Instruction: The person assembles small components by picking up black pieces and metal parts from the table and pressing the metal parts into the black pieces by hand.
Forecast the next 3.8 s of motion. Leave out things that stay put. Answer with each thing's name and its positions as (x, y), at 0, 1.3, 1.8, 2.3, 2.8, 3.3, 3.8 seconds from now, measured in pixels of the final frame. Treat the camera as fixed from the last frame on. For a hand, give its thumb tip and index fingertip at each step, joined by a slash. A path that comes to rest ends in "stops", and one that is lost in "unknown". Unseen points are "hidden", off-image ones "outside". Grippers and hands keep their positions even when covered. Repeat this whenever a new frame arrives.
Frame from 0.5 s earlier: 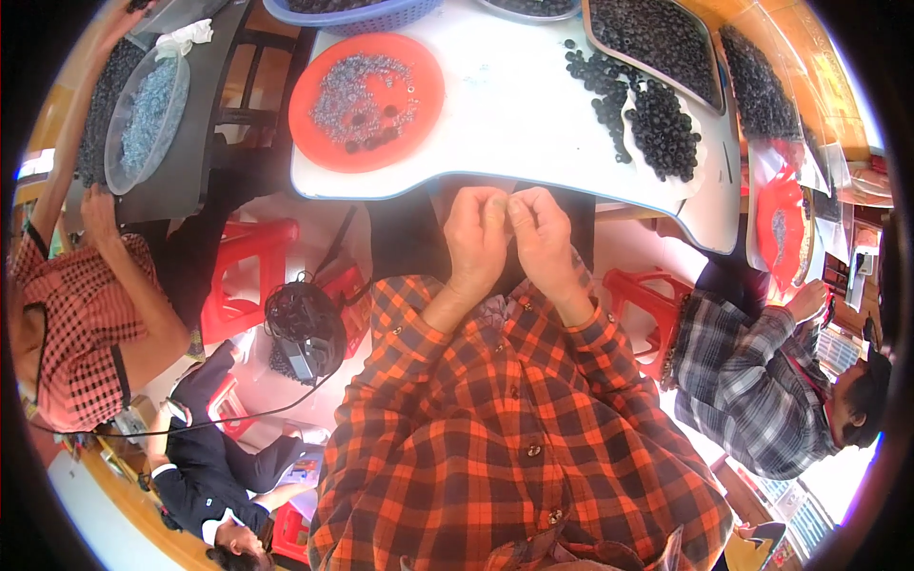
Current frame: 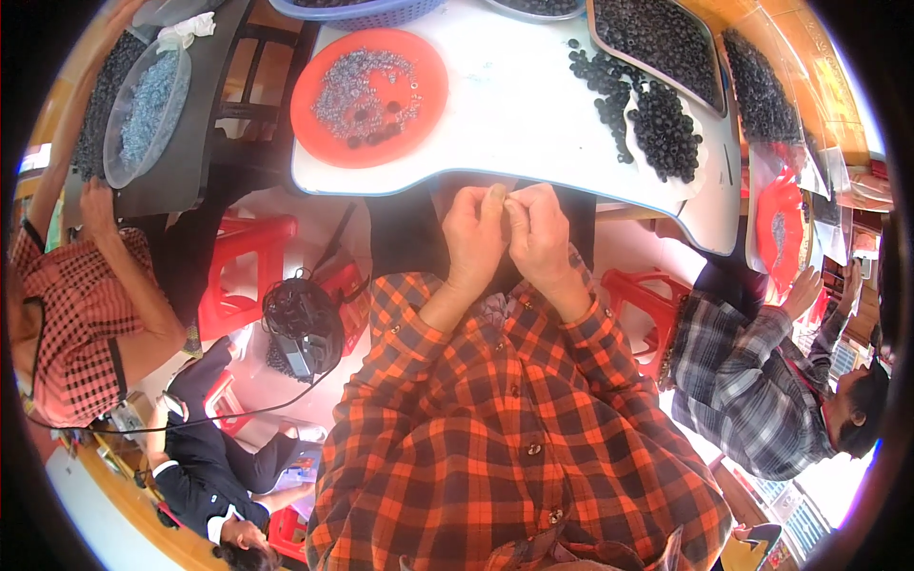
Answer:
small black round piece: (506, 198) (504, 193) (505, 193) (507, 198) (534, 189) (579, 152) (593, 103)
left hand: (494, 190)/(495, 201) (497, 187)/(502, 187) (497, 189)/(505, 182) (498, 191)/(505, 196) (523, 183)/(536, 196) (577, 154)/(569, 150) (585, 107)/(592, 94)
right hand: (508, 199)/(517, 199) (537, 175)/(541, 168) (543, 183)/(542, 171) (521, 201)/(519, 200) (550, 194)/(546, 195) (599, 176)/(603, 175) (594, 173)/(599, 172)

